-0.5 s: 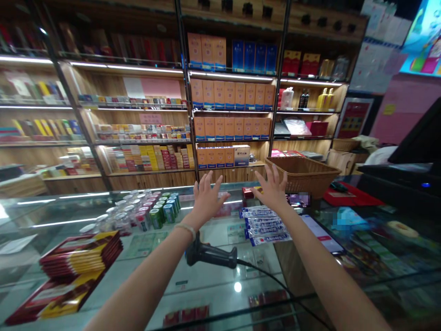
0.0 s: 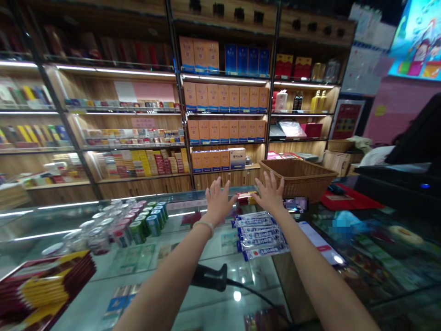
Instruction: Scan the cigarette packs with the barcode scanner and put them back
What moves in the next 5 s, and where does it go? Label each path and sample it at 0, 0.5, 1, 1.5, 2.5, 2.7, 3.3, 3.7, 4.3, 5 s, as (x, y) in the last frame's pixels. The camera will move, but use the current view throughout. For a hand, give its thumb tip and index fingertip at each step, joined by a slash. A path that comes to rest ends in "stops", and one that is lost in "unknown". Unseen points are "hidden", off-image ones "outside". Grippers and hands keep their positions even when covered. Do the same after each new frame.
red and yellow flat pack: (245, 196) (245, 196) (245, 196) (247, 196) (240, 186) (234, 180) (208, 175) (188, 198) (188, 211) (185, 220)
left hand: (236, 195)/(228, 181) (243, 198)/(236, 185) (245, 201)/(236, 193) (244, 204)/(238, 198) (231, 196)/(225, 190) (224, 190)/(217, 184) (191, 190)/(184, 181) (163, 215)/(156, 206) (163, 224)/(155, 217) (173, 234)/(166, 213)
right hand: (252, 192)/(256, 179) (254, 199)/(256, 187) (255, 200)/(258, 192) (255, 201)/(258, 197) (252, 192)/(254, 189) (247, 187)/(249, 186) (220, 184)/(224, 186) (199, 207)/(202, 209) (191, 222)/(194, 224) (181, 230)/(187, 236)

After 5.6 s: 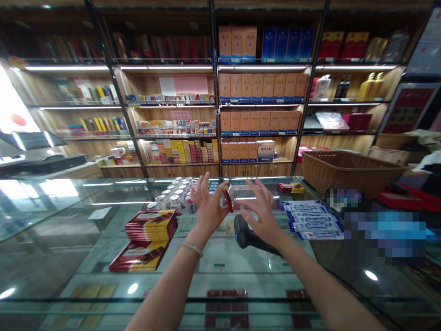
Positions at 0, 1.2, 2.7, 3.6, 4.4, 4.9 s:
red and yellow flat pack: (228, 199) (242, 197) (231, 195) (227, 193) stops
black handheld barcode scanner: (252, 237) (252, 237) (252, 236) (255, 216) (257, 213) (248, 236)
left hand: (228, 201)/(226, 184) (236, 208)/(230, 181) (223, 207)/(223, 187) stops
right hand: (243, 208)/(236, 203) (256, 204)/(254, 188) (254, 247)/(253, 233) (253, 227)/(252, 211) (259, 222)/(257, 211) (249, 247)/(249, 232)

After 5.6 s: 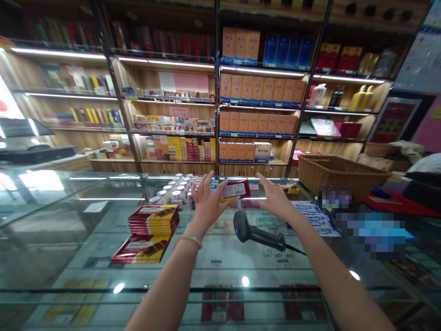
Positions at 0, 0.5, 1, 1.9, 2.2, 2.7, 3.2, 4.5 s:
red and yellow flat pack: (235, 191) (241, 195) (240, 198) (240, 198) (241, 197) (242, 192) (243, 194) (170, 219)
left hand: (229, 202)/(226, 183) (233, 205)/(233, 186) (234, 206)/(234, 186) (242, 199)/(239, 202) (237, 196)/(236, 200) (228, 190)/(228, 190) (231, 203)/(231, 182) (144, 237)/(150, 206)
right hand: (255, 200)/(255, 176) (251, 205)/(252, 184) (244, 210)/(245, 187) (241, 206)/(240, 188) (240, 205)/(239, 186) (250, 200)/(253, 184) (254, 201)/(255, 186) (178, 237)/(188, 210)

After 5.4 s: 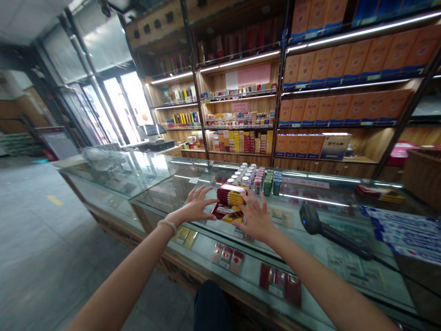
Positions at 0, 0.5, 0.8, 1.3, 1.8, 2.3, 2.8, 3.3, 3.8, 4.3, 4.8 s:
left hand: (215, 220)/(219, 202) (216, 218)/(218, 203) (215, 217)/(217, 204) (215, 216)/(216, 203) (217, 218)/(215, 193) (222, 206)/(220, 184) (244, 197)/(244, 176) (278, 195)/(277, 173) (315, 186)/(312, 167) (346, 179)/(341, 162) (364, 178)/(355, 163)
right hand: (233, 221)/(238, 206) (232, 221)/(237, 209) (234, 221)/(238, 210) (234, 220)/(239, 212) (231, 223)/(235, 197) (237, 207)/(240, 184) (262, 200)/(263, 178) (305, 202)/(305, 180) (347, 194)/(350, 175) (390, 187)/(396, 169) (399, 186)/(404, 170)

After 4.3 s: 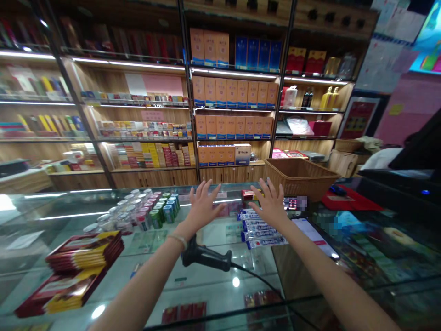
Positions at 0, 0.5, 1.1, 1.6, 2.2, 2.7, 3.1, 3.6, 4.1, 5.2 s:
red and yellow flat pack: (249, 194) (249, 194) (249, 194) (249, 194) (250, 195) (249, 195) (249, 195) (244, 182) (216, 187) (195, 207)
left hand: (223, 203)/(220, 187) (240, 196)/(236, 182) (246, 198)/(241, 189) (247, 201)/(242, 198) (244, 206)/(239, 204) (243, 202)/(239, 203) (241, 201)/(238, 203) (235, 192)/(233, 193) (203, 198)/(202, 197) (188, 222)/(177, 201)
right hand: (250, 202)/(252, 187) (261, 196)/(262, 184) (258, 198)/(259, 186) (257, 199)/(259, 191) (257, 202)/(257, 196) (259, 201)/(258, 199) (259, 200)/(260, 199) (257, 188)/(256, 186) (230, 193)/(230, 191) (210, 209)/(211, 210)

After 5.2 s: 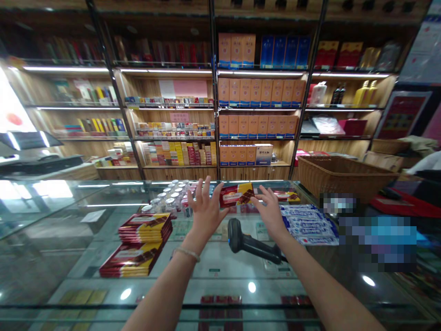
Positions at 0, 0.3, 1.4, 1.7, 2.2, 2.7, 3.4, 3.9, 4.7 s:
red and yellow flat pack: (237, 194) (237, 196) (232, 213) (236, 214) (238, 202) (234, 202) (227, 200) (226, 198) (225, 197)
black handheld barcode scanner: (251, 244) (251, 244) (251, 244) (251, 244) (251, 244) (251, 244) (246, 241) (255, 225) (254, 225)
left hand: (230, 208)/(220, 186) (232, 211)/(225, 189) (238, 214)/(236, 193) (244, 222)/(241, 195) (232, 217)/(229, 187) (226, 213)/(225, 192) (222, 210)/(220, 192) (220, 210)/(217, 191) (221, 208)/(216, 190)
right hand: (251, 197)/(250, 199) (249, 199)/(248, 201) (242, 215)/(244, 190) (245, 215)/(243, 195) (251, 209)/(252, 194) (248, 209)/(247, 189) (241, 254)/(244, 231) (256, 236)/(251, 222) (256, 239)/(252, 222)

